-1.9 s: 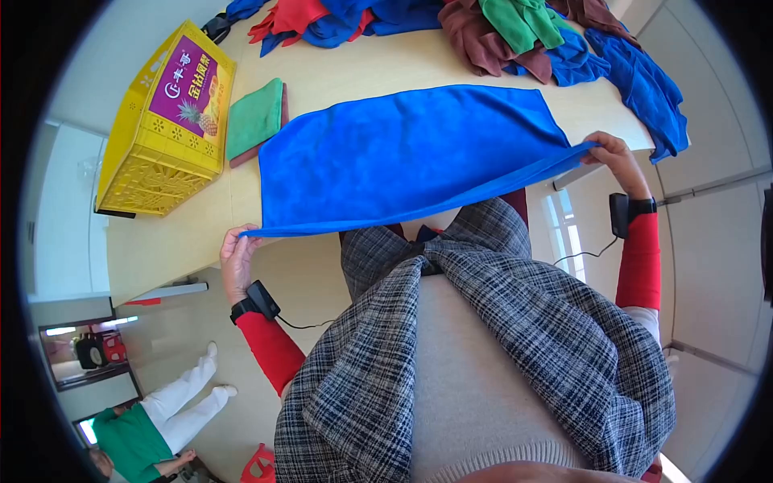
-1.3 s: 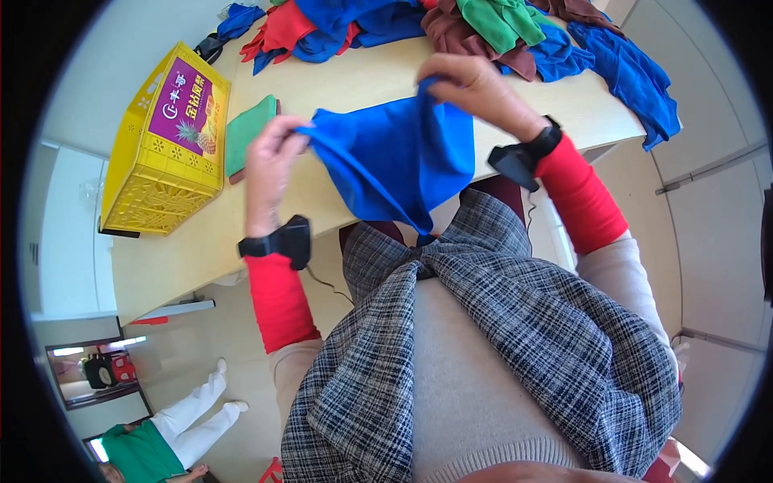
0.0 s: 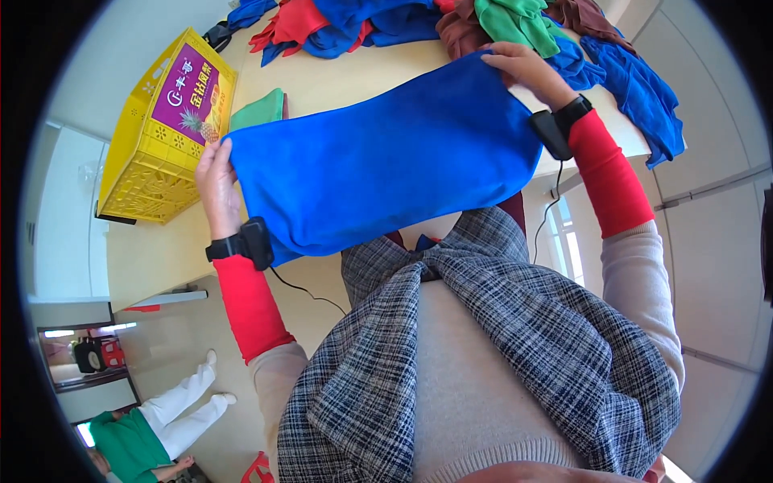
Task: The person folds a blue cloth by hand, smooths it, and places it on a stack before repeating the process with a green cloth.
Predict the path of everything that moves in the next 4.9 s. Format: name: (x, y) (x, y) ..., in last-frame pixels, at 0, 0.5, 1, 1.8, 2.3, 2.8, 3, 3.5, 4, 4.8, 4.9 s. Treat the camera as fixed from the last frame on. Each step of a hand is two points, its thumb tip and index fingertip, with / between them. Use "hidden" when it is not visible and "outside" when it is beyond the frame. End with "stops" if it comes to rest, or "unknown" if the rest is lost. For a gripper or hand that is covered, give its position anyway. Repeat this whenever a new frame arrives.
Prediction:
blue cloth: (380, 163) (384, 178) (394, 178) (371, 170) (369, 168) (377, 169) (385, 179) (416, 192) (430, 173) (384, 94) (387, 79)
stack of folded green and brown cloths: (260, 112) (260, 112) (260, 112) (252, 133) (246, 121) stops
left hand: (225, 139)/(228, 141) (370, 137)/(368, 142) (375, 147)/(372, 149) (280, 160)/(260, 136) (262, 147)/(248, 122) (357, 109)/(352, 100) (359, 118)/(352, 115) (364, 146)/(356, 149) (342, 150)/(343, 152) (192, 63)/(208, 51) (191, 51)/(206, 37)
right hand: (480, 57)/(482, 64) (380, 136)/(385, 136) (384, 146)/(384, 142) (413, 153)/(410, 155) (412, 155)/(409, 155) (411, 171)/(410, 170) (427, 169)/(423, 167) (454, 164)/(447, 161) (502, 131)/(491, 118) (534, 2)/(527, 6) outside/(524, 1)

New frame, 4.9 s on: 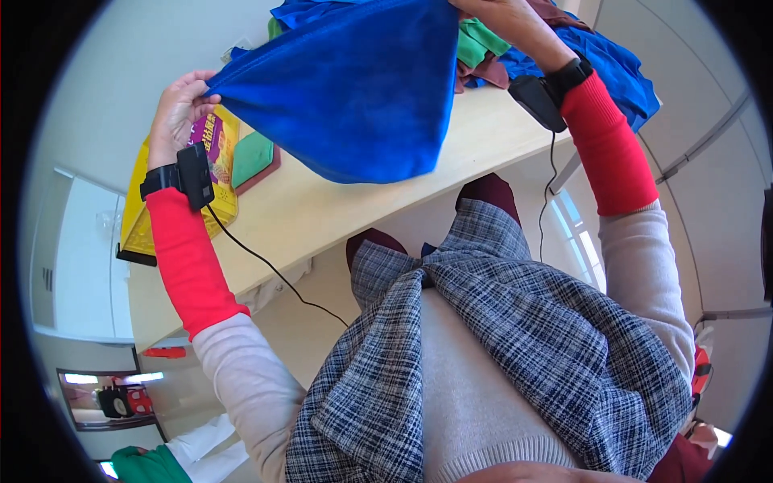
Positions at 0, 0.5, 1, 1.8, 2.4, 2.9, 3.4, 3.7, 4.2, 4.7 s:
blue cloth: (356, 91) (347, 81) (343, 84) (382, 147) (350, 155) stops
left hand: (205, 86)/(216, 76) (193, 76)/(201, 67) (200, 76)/(208, 68) (300, 177)/(305, 173) (335, 234)/(332, 230) (343, 232)/(337, 231) (346, 235)/(337, 230) (340, 235)/(334, 231) (328, 231)/(325, 225) (326, 232)/(324, 227)
right hand: outside/(442, 4) (418, 2)/(412, 5) outside (341, 210)/(340, 209) (437, 154)/(424, 143) (450, 138)/(442, 137) (460, 161)/(449, 150) (464, 161)/(452, 148) (459, 157)/(451, 149) (455, 150)/(451, 148)

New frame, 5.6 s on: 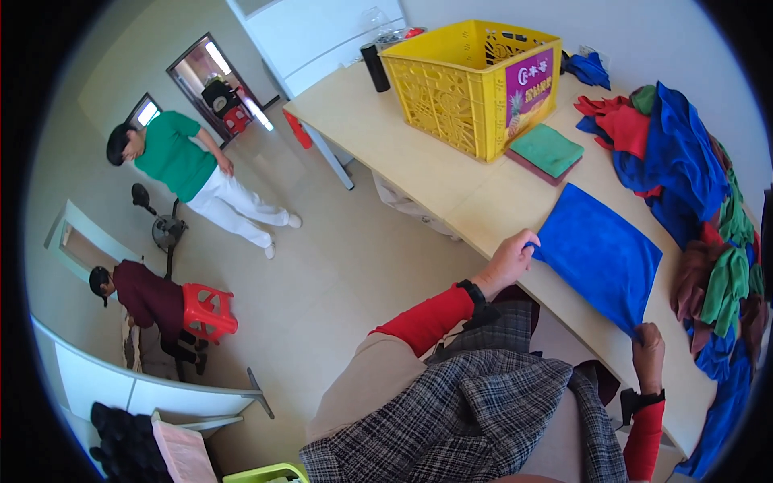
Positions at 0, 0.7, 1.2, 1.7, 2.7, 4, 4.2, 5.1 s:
blue cloth: (598, 256) (621, 280) (637, 288) (634, 294) (610, 267) (589, 267) (596, 271) (594, 278)
left hand: (531, 247)/(538, 244) (563, 196)/(569, 187) (545, 176)/(551, 170) (540, 164)/(546, 158) (520, 234)/(526, 232) unknown
right hand: (640, 338)/(642, 332) (689, 327)/(691, 320) (693, 325)/(699, 323) (687, 335)/(693, 329) (633, 333)/(634, 329) (625, 253)/(642, 243) (639, 253)/(655, 247) (649, 256)/(663, 249)

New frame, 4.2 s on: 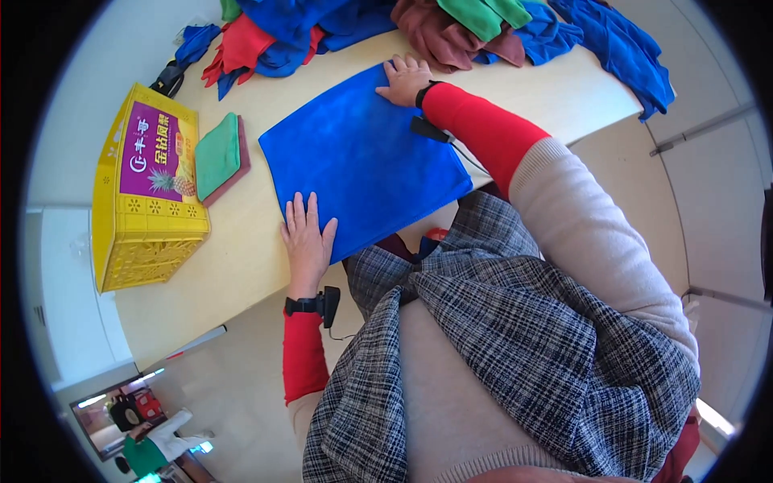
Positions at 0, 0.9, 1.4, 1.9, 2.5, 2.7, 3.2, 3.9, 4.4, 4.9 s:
blue cloth: (359, 157) (370, 156) (354, 158) (355, 168) (358, 164) (355, 162) (364, 167) (382, 145) (356, 170) (344, 172)
left hand: (327, 218)/(308, 193) (296, 129)/(276, 121) (347, 181)/(326, 160) (309, 216)/(287, 202) (336, 176)/(317, 154) (314, 185)/(294, 166) (311, 145)/(294, 127) (307, 136)/(288, 124) (293, 111)/(291, 111) (338, 114)/(331, 118)
right hand: (370, 91)/(378, 64) (380, 78)/(385, 55) (355, 184)/(347, 151) (423, 151)/(421, 120) (349, 168)/(343, 136) (378, 131)/(377, 99) (340, 124)/(337, 95) (385, 85)/(380, 71) (328, 148)/(325, 139) (316, 195)/(313, 207)

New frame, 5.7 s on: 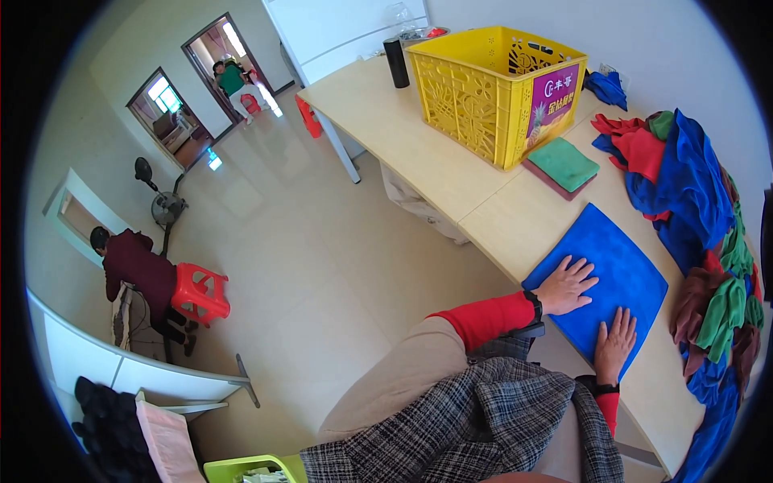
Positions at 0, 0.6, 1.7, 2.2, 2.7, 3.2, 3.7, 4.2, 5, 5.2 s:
blue cloth: (600, 287) (597, 287) (597, 300) (602, 299) (596, 300) (602, 297) (599, 298) (595, 307) stops
left hand: (589, 301)/(595, 277) (555, 313)/(566, 283) (522, 289)/(529, 286) (580, 232)/(577, 231) (567, 239)/(564, 226) (547, 254)/(548, 234) (537, 260)/(542, 243) (579, 305)/(593, 282) (575, 280)/(577, 251) (588, 302)/(599, 280)
right hand: (606, 326)/(623, 309) (619, 352)/(640, 333) (609, 382)/(611, 363) (653, 316)/(656, 315) (652, 326)/(655, 324) (640, 335)/(651, 328) (644, 337)/(651, 328) (577, 295)/(597, 279) (620, 317)/(641, 304) (586, 295)/(605, 281)

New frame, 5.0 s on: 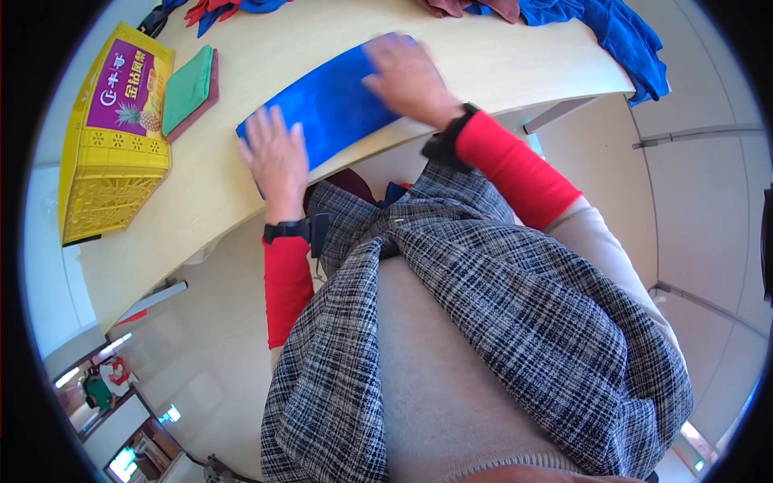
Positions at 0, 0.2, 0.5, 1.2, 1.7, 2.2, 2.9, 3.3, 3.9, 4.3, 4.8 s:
blue cloth: (336, 103) (337, 108) (333, 108) (326, 115) (318, 109) (332, 106) stops
left hand: (291, 128)/(262, 114) (328, 116)/(310, 92) (302, 127)/(278, 108) (256, 152)/(256, 149) (253, 97)/(258, 91) (348, 73)/(334, 81) (340, 132)/(311, 107) (353, 133)/(305, 105) (336, 105)/(302, 89) (369, 116)/(330, 87) (366, 133)/(324, 103)
right hand: (365, 81)/(368, 46) (312, 122)/(311, 87) (333, 93)/(331, 65) (334, 170)/(333, 108) (318, 195)/(304, 144) (349, 209)/(335, 177) (352, 177)/(338, 159) (319, 107)/(307, 82) (337, 89)/(328, 65) stops

